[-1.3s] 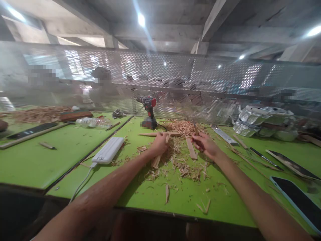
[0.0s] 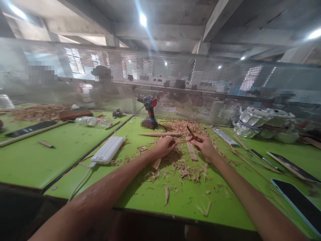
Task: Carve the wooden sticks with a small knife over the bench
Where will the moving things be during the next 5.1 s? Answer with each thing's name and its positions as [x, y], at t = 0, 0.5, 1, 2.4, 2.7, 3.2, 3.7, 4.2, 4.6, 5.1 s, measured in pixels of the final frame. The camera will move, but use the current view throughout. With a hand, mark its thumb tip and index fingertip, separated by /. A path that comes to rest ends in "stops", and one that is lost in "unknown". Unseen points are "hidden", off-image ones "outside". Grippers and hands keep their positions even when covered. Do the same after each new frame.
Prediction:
small carving knife: [192, 133] [189, 134] [187, 137] [186, 137] [183, 141] [185, 136] [186, 136] [181, 139] [180, 142] [184, 137]
thin wooden stick: [182, 141] [181, 140] [181, 142] [180, 143] [179, 145] [180, 144] [181, 143] [178, 145] [178, 148] [179, 144]
right hand: [190, 141]/[189, 141] [188, 141]/[187, 137] [184, 144]/[187, 145] [182, 144]/[188, 146] [180, 146]/[186, 149] [182, 143]/[188, 147] [184, 142]/[188, 145] [180, 145]/[186, 149] [178, 148]/[184, 152] [180, 144]/[186, 148]

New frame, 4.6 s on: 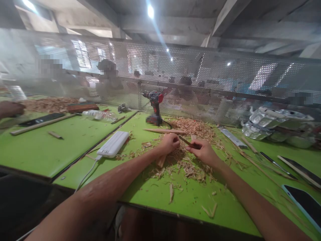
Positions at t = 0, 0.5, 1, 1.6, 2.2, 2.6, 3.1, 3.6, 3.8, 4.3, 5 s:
small carving knife: [186, 141] [191, 135] [191, 135] [187, 138] [191, 135] [188, 136] [192, 135] [191, 136] [189, 137] stops
right hand: [184, 147]/[190, 151] [187, 143]/[192, 147] [187, 143]/[193, 146] [184, 145]/[190, 149] [187, 142]/[193, 146] [184, 145]/[190, 148] stops

